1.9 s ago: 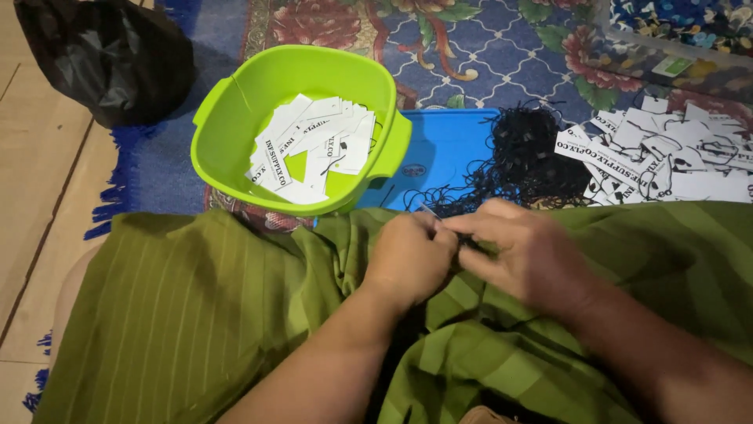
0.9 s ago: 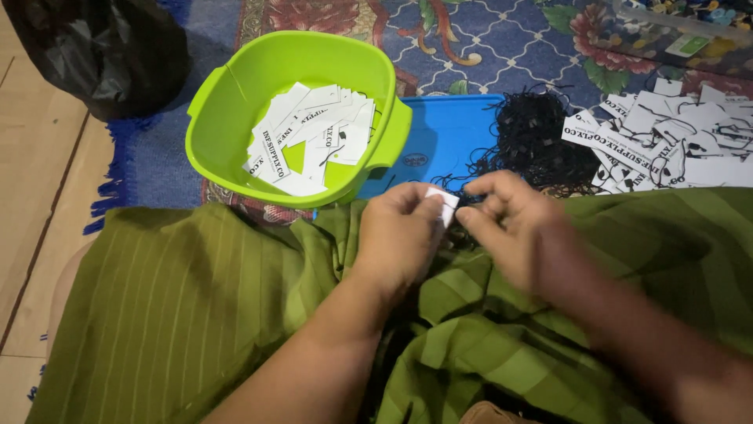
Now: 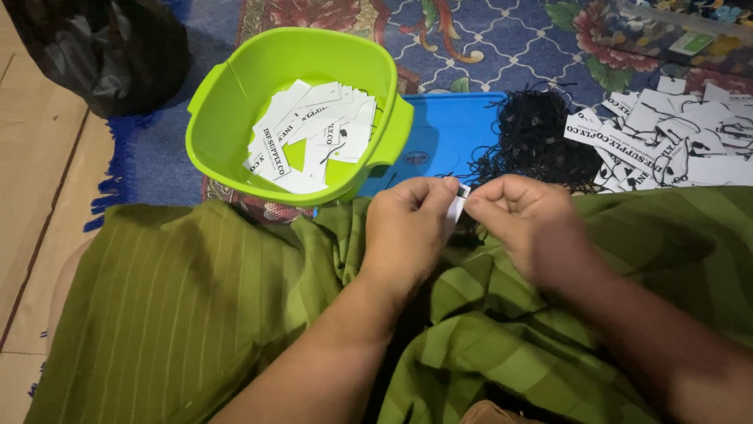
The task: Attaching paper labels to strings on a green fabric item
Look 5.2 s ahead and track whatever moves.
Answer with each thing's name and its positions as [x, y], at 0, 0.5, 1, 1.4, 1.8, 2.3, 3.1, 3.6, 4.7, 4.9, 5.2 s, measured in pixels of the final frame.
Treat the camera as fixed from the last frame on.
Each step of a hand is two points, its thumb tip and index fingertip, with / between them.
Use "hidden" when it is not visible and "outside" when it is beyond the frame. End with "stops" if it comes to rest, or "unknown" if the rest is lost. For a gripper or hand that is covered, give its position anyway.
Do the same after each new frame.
white paper label: [456, 206] [461, 205] [457, 222] [454, 236] [460, 201] [462, 213] [464, 231] [578, 120] [645, 142] stops
black tag string: [464, 192] [464, 192] [465, 192] [465, 192] [468, 203] [471, 207] [476, 214] [618, 141] hidden hidden hidden
left hand: [450, 188]/[457, 198] [462, 187]/[467, 202] [475, 200]/[473, 214] [446, 187]/[462, 200] [464, 194]/[471, 212] [472, 199]/[476, 207] [469, 202]/[457, 232] [452, 234]/[445, 210] [455, 230]/[461, 231] [428, 203]/[435, 211] [455, 224]/[459, 227]
right hand: [475, 208]/[469, 207] [473, 201]/[467, 204] [478, 207]/[468, 207] [481, 203]/[472, 200] [480, 206]/[474, 206] [477, 212]/[467, 201] [487, 215]/[469, 204] [631, 147]/[626, 143] [490, 200]/[475, 189] [508, 195]/[502, 180] [464, 240]/[435, 199]

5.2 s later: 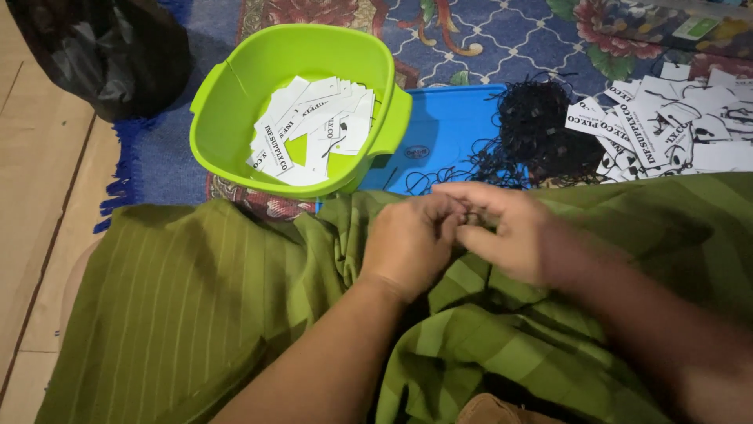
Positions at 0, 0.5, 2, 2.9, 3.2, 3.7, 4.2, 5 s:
lime green plastic basin: [296, 108] [296, 108] [276, 114] [267, 125] [279, 118] [273, 115] [278, 120] [278, 120]
white paper label: hidden hidden hidden hidden [328, 121] [332, 107] [360, 102] [474, 191]
left hand: [451, 220]/[455, 223] [387, 188]/[387, 194] [320, 199]/[297, 169] [309, 178]/[311, 178] [311, 134]/[312, 105] [295, 105]/[290, 87] [326, 114]/[335, 104] [459, 210]/[459, 166]
right hand: [460, 236]/[431, 195] [541, 155]/[543, 160] [488, 207]/[486, 206] [488, 206]/[486, 204] [489, 203]/[488, 202] [491, 199]/[489, 197] [494, 196]/[491, 194] [483, 218]/[476, 219]

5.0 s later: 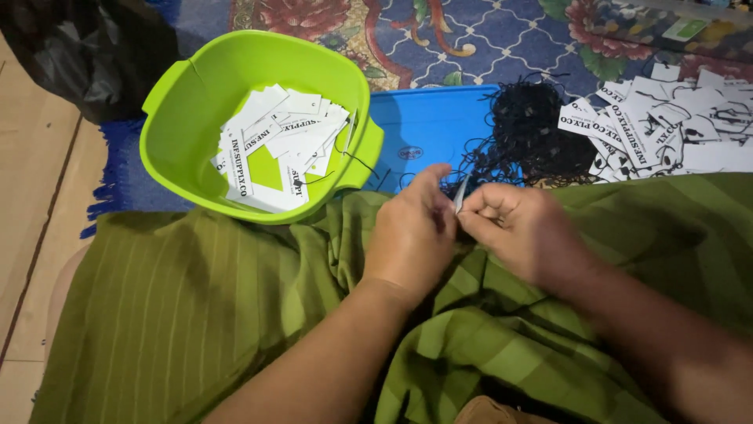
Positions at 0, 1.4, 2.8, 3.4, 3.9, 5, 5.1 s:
white paper label: [460, 196] [438, 243] [467, 236] [487, 240] [458, 241] [460, 224] [453, 242]
black tag string: [459, 213] [450, 207] [448, 196] [466, 182] [468, 190] [471, 193] [474, 196]
left hand: [445, 215]/[445, 170] [443, 191]/[454, 194] [476, 211]/[478, 221] [474, 201]/[468, 212] [467, 206]/[457, 205] [454, 202]/[463, 203] [475, 204]/[457, 198]
right hand: [470, 222]/[462, 223] [493, 183]/[477, 156] [476, 204]/[464, 205] [471, 181]/[462, 187] [476, 199]/[471, 200] [484, 204]/[475, 208] [476, 207]/[469, 211]

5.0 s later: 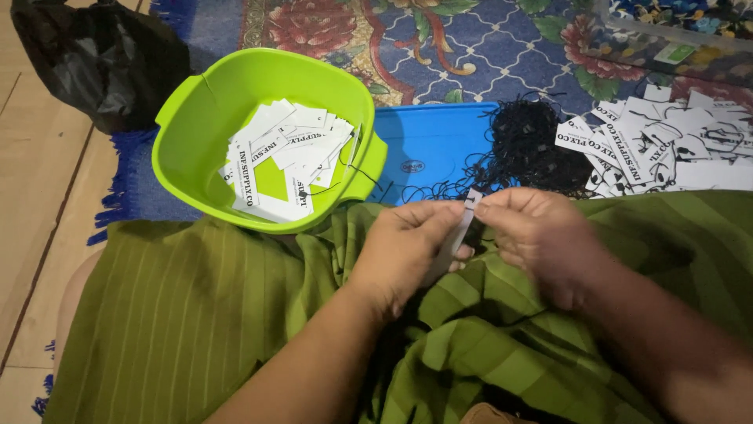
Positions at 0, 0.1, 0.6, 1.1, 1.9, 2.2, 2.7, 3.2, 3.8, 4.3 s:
white paper label: [459, 233] [453, 251] [440, 217] [439, 214] [514, 175] [641, 127] hidden hidden hidden hidden
white paper label: hidden hidden hidden hidden hidden hidden hidden hidden [322, 180] [274, 123]
black tag string: [471, 203] [473, 206] [446, 209] [445, 207] [550, 176] hidden hidden hidden hidden hidden
left hand: [454, 212]/[463, 213] [474, 214]/[456, 208] [440, 220]/[438, 214] [453, 221]/[437, 204] [356, 170]/[343, 152] [317, 183]/[292, 167] [302, 211]/[303, 194] [313, 219]/[307, 188] [296, 192]/[305, 193] [283, 163]/[284, 147]
right hand: [483, 214]/[474, 218] [475, 217]/[468, 220] [468, 225]/[464, 229] [467, 214]/[465, 221] [560, 169]/[554, 171] [631, 178]/[649, 178] [487, 229]/[476, 212] [488, 233]/[482, 227] [477, 200]/[470, 205] [478, 201]/[465, 195]

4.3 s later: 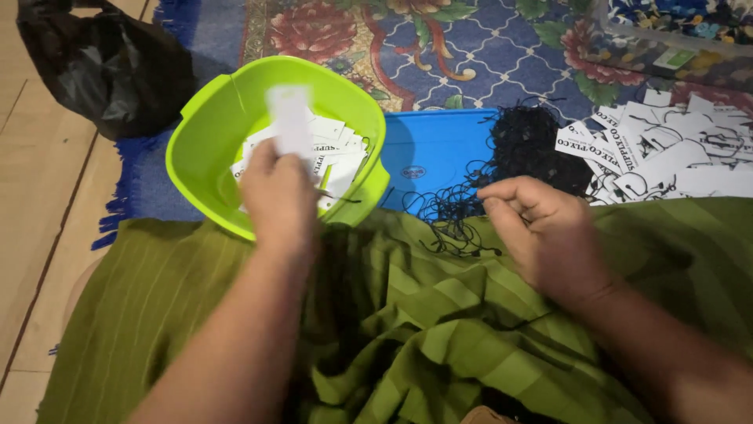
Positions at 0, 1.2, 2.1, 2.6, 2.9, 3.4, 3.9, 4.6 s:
white paper label: [292, 127] [397, 192] [463, 222] [432, 264] [446, 271] [481, 268] [476, 278] [486, 276]
black tag string: hidden [520, 189] [484, 217] [465, 208] [453, 260] [477, 249] [454, 226] [474, 220]
left hand: [300, 166]/[300, 150] [373, 187]/[390, 197] [463, 233]/[460, 242] [444, 214]/[443, 235] [455, 219]/[452, 236] [455, 222]/[476, 222] [448, 230]/[452, 237] [476, 236]/[464, 228]
right hand: [492, 204]/[480, 199] [538, 184]/[534, 191] [479, 226]/[471, 226] [483, 207]/[479, 209] [470, 221]/[463, 220] [469, 213]/[465, 216] [464, 224]/[454, 206] [477, 208]/[480, 219]

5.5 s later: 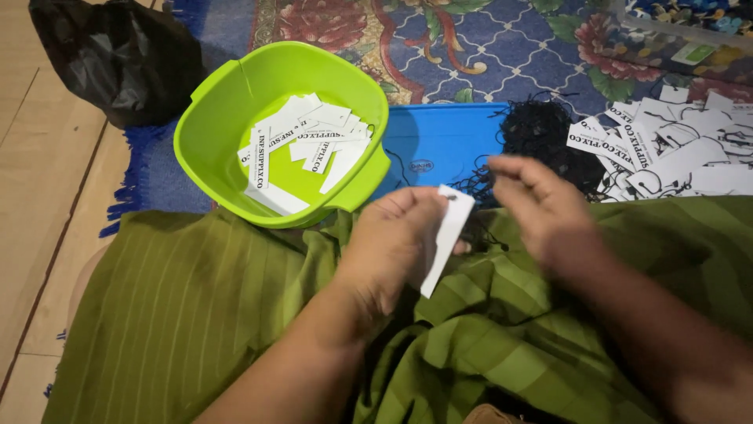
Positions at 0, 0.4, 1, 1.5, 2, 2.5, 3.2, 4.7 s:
white paper label: [445, 239] [437, 249] [446, 241] [446, 257] [460, 245] [448, 245] [458, 208] [499, 174]
black tag string: [452, 199] [449, 205] [456, 200] [472, 210] [467, 198] [457, 205] [460, 205] [532, 186]
left hand: [440, 204]/[447, 200] [438, 206]/[446, 207] [467, 215]/[458, 210] [474, 222]/[464, 218] [463, 213]/[466, 213] [458, 216]/[452, 219] [452, 218]/[456, 211] [451, 258]/[433, 239]
right hand: [500, 197]/[485, 169] [464, 220]/[460, 222] [471, 215]/[466, 216] [473, 219]/[467, 224] [478, 211]/[472, 215] [472, 217]/[467, 224] [471, 222]/[470, 235] [550, 182]/[544, 182]

